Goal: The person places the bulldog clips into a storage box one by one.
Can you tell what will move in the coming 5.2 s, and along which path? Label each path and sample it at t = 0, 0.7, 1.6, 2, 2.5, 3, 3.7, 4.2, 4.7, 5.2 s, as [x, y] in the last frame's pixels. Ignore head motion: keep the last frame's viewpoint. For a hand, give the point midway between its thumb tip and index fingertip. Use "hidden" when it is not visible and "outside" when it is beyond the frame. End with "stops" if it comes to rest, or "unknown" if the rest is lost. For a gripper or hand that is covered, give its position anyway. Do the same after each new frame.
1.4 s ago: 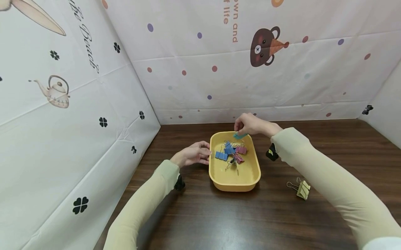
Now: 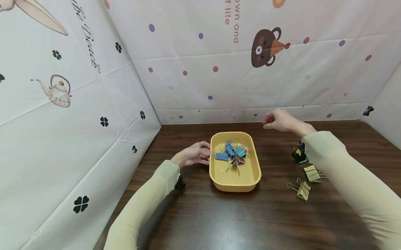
blue binder clip: [304, 145] [304, 145] [305, 147] [304, 145] [297, 140] [284, 135] [259, 133] [247, 134] [241, 137] [230, 152]
right hand: [266, 126] [297, 136] [302, 145] [300, 142] [293, 136] [280, 132] [257, 129] [244, 131] [235, 136] [237, 132]

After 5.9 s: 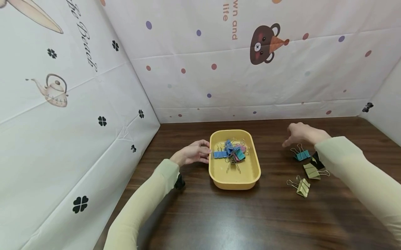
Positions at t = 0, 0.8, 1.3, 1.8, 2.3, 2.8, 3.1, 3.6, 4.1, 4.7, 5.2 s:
teal binder clip: [303, 156] [303, 155] [299, 150] [289, 143] [276, 136] [260, 134] [252, 135] [240, 146] stops
right hand: [289, 141] [298, 150] [293, 144] [284, 139] [272, 134] [256, 130] [248, 131] [236, 130] [260, 129] [297, 141] unknown

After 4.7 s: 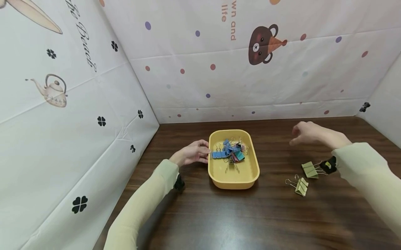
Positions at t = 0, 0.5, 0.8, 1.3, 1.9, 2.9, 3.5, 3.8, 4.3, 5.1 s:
large yellow binder clip: [310, 170] [310, 170] [310, 170] [309, 167] [299, 159] [270, 141] [253, 141] [245, 148] [242, 174] [242, 174]

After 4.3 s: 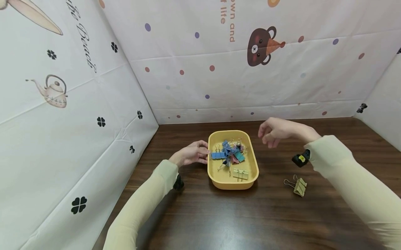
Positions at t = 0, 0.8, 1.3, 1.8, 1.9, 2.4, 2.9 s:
large yellow binder clip: [300, 187] [300, 187] [301, 187] [300, 185] [299, 184] [287, 166] [271, 146]
right hand: [264, 141] [288, 170] [300, 180] [298, 184] [297, 182] [285, 163] [267, 144]

